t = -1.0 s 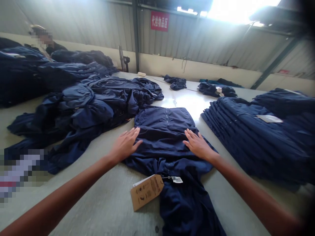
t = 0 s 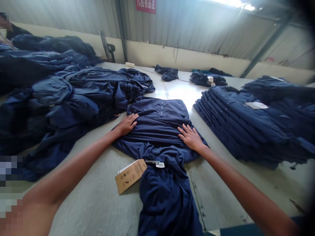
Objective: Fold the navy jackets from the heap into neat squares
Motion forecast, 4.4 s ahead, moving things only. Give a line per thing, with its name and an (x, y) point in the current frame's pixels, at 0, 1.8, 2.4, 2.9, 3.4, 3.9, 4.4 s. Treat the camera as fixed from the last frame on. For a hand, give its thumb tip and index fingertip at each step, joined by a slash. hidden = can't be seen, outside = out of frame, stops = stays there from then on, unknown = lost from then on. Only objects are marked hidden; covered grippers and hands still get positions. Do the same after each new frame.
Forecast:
navy hooded jacket with hang tag: (160, 136) (160, 136) (160, 145) (158, 146) (155, 154) (156, 156) (157, 149)
left hand: (136, 122)/(138, 116) (140, 169)/(147, 165) (132, 150)/(133, 151) (138, 171)/(140, 171) (107, 201)/(114, 187) (110, 211)/(121, 215) (117, 191)/(135, 187)
right hand: (180, 135)/(178, 127) (207, 230)/(196, 222) (193, 174)/(182, 172) (173, 200)/(166, 199) outside (184, 235)/outside (194, 188)/(175, 187)

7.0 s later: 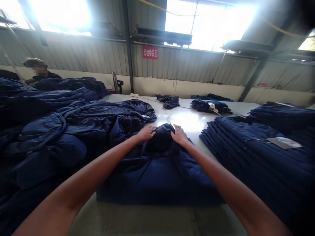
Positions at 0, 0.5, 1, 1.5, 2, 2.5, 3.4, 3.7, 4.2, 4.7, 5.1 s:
navy hooded jacket with hang tag: (160, 169) (162, 174) (163, 216) (167, 219) (159, 170) (160, 175) (160, 188) (161, 194) (162, 195) (162, 185) (162, 179)
left hand: (155, 133)/(156, 128) (153, 148)/(153, 143) (151, 177)/(152, 167) (148, 166)/(161, 162) (155, 116)/(153, 111) (153, 140)/(153, 137) (153, 154)/(151, 148) unknown
right hand: (172, 133)/(174, 126) (170, 148)/(169, 143) (175, 173)/(172, 166) (187, 161)/(176, 157) (170, 113)/(172, 108) (166, 139)/(166, 136) (167, 149)/(167, 145) (167, 153)/(167, 148) (167, 152)/(167, 147) (166, 145)/(166, 141) (166, 142)/(166, 138)

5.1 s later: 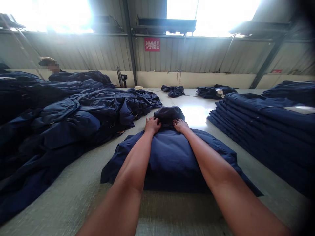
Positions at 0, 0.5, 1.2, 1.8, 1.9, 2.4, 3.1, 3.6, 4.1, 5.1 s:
navy hooded jacket with hang tag: (170, 156) (174, 160) (172, 153) (168, 153) (168, 153) (170, 172) (175, 161) (168, 143) (167, 148) (169, 145)
left hand: (160, 123)/(159, 120) (167, 144)/(166, 138) (139, 185)/(160, 156) (149, 142)/(149, 135) (150, 135)/(148, 128) (154, 149)/(149, 141) (159, 110)/(160, 102) (157, 123)/(151, 120) (156, 127)/(152, 120) (128, 163)/(140, 155)
right hand: (173, 122)/(172, 120) (181, 137)/(177, 135) (183, 183)/(176, 165) (187, 158)/(182, 150) (186, 141)/(183, 135) (187, 142)/(188, 137) (186, 107)/(187, 103) (175, 123)/(178, 120) (177, 125)/(179, 119) (214, 163)/(204, 160)

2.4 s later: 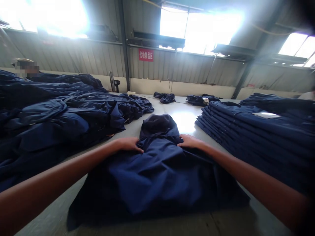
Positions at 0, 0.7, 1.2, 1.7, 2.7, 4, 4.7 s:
navy hooded jacket with hang tag: (160, 174) (164, 162) (158, 147) (158, 150) (159, 146) (158, 153) (154, 137)
left hand: (144, 151)/(139, 145) (150, 113)/(151, 106) (148, 127)/(143, 124) (147, 130)/(143, 124) (117, 165)/(130, 157) (125, 182)/(138, 162) (127, 155)/(132, 144)
right hand: (177, 144)/(178, 139) (175, 111)/(176, 108) (165, 127)/(169, 124) (168, 129)/(170, 123) (200, 162)/(191, 159) (193, 171)/(191, 160) (204, 156)/(196, 144)

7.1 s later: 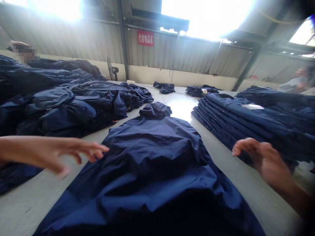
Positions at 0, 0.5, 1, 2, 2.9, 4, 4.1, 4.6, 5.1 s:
navy hooded jacket with hang tag: (154, 167) (154, 167) (154, 167) (154, 167) (154, 167) (171, 166) (174, 170) (166, 174) (160, 167)
right hand: (252, 145)/(230, 147) (188, 153)/(183, 146) (174, 140)/(172, 133) (175, 137)/(172, 132) (175, 138)/(171, 133) (185, 136)/(191, 143) (181, 131)/(184, 135) (178, 136)/(186, 141) (171, 125)/(174, 123)

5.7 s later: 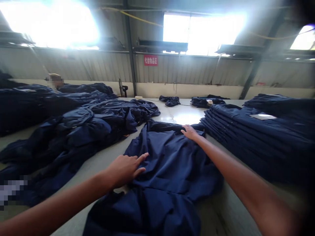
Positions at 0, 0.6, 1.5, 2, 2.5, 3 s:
navy hooded jacket with hang tag: (167, 167) (174, 160) (169, 144) (171, 142) (171, 149) (171, 149)
left hand: (142, 167)/(146, 152) (146, 142)/(148, 141) (141, 119)/(142, 119) (151, 120)/(150, 117) (153, 127)/(151, 125) (154, 126)/(153, 124)

